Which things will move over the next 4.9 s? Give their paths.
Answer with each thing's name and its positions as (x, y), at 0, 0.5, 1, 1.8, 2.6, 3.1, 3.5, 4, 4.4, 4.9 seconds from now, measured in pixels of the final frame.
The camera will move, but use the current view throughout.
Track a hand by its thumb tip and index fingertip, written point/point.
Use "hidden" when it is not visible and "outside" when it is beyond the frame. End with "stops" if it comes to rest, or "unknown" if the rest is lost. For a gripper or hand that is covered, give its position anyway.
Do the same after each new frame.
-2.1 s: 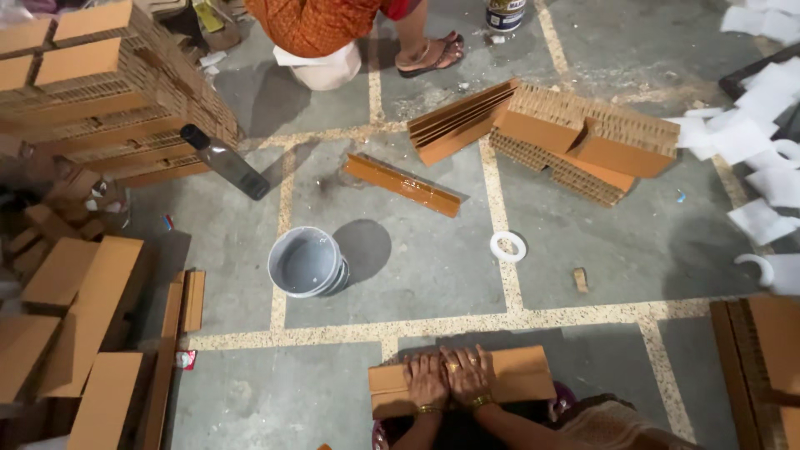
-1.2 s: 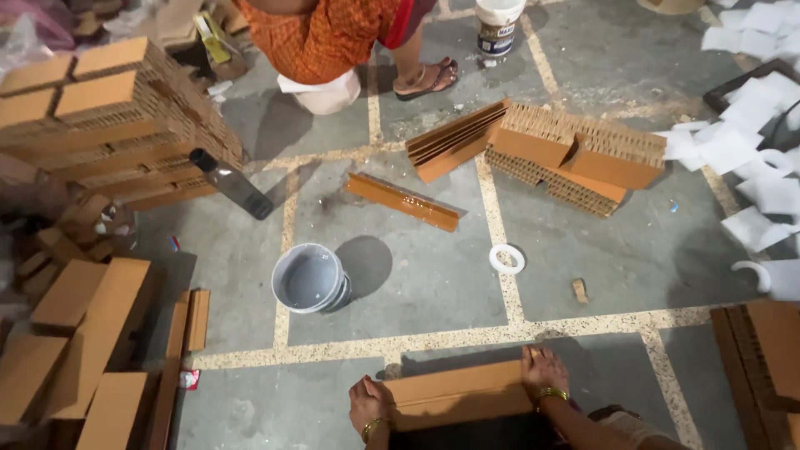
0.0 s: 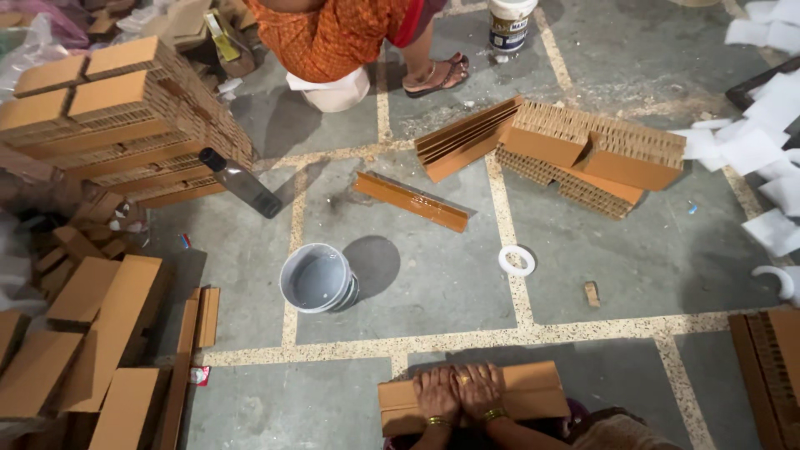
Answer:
left hand: (455, 374)/(448, 367) (374, 379)/(366, 375) (377, 377)/(382, 383) (457, 373)/(451, 369) (378, 386)/(373, 388) (376, 380)/(378, 385) (447, 388)/(440, 374) (465, 387)/(460, 372) (399, 385)/(390, 380) (373, 378)/(377, 384)
right hand: (453, 376)/(455, 360) (531, 360)/(537, 349) (537, 351)/(543, 351) (462, 382)/(461, 370) (541, 363)/(547, 351) (539, 356)/(545, 348) (468, 391)/(470, 369) (469, 389)/(471, 370) (517, 383)/(521, 362) (537, 362)/(539, 358)

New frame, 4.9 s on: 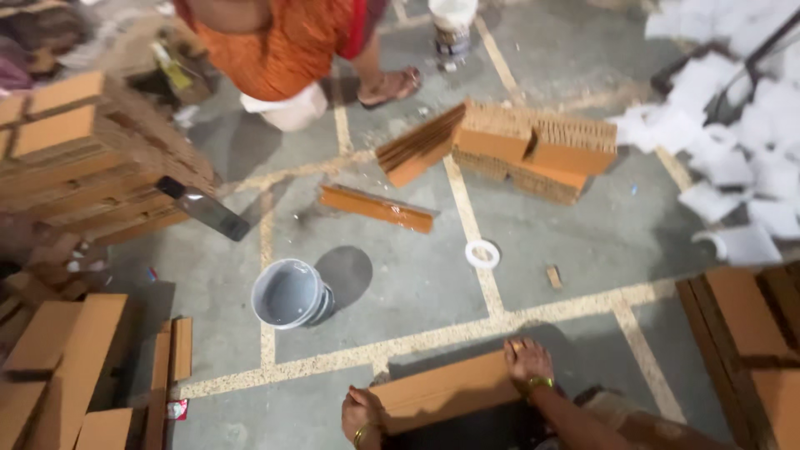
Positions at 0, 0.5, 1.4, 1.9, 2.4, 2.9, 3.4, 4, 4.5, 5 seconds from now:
left hand: (352, 383)/(358, 388) (428, 363)/(425, 358) (349, 381)/(354, 389) (349, 381)/(360, 390) (417, 369)/(408, 356) (430, 370)/(423, 362) (361, 392)/(358, 394) (358, 379)/(357, 380) (436, 374)/(428, 362) (430, 371)/(423, 361)
right hand: (505, 345)/(508, 341) (430, 385)/(428, 368) (501, 346)/(508, 339) (502, 337)/(507, 332) (436, 373)/(433, 356) (433, 377)/(430, 361) (510, 343)/(515, 336) (509, 336)/(519, 336) (436, 374)/(434, 359) (439, 380)/(435, 362)

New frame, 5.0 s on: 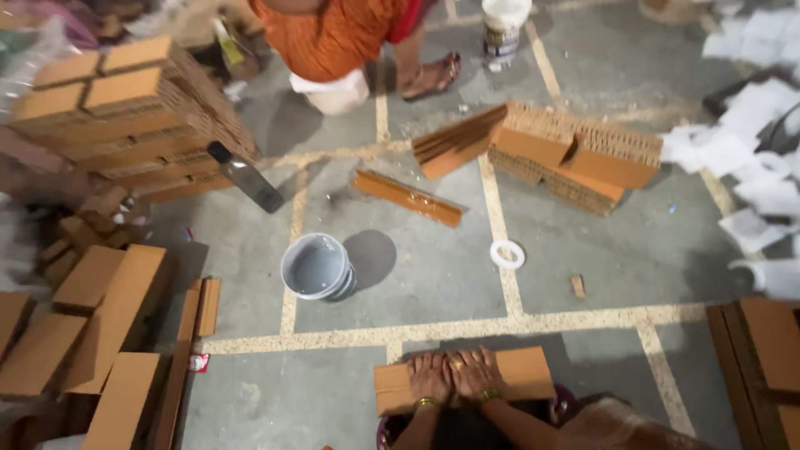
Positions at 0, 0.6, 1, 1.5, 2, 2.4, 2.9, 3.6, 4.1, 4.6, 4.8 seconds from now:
left hand: (443, 359)/(438, 349) (368, 358)/(374, 367) (378, 356)/(368, 345) (436, 348)/(431, 338) (415, 357)/(409, 348) (367, 357)/(370, 364) (381, 360)/(370, 355) (448, 348)/(440, 337) (379, 360)/(368, 352) (381, 354)/(370, 345) (419, 358)/(411, 342)
right hand: (451, 369)/(448, 351) (520, 337)/(527, 340) (509, 344)/(514, 338) (444, 362)/(448, 346) (474, 360)/(472, 341) (523, 335)/(528, 334) (514, 340)/(520, 331) (449, 349)/(454, 340) (505, 345)/(510, 333) (499, 340)/(504, 327) (470, 362)/(467, 339)

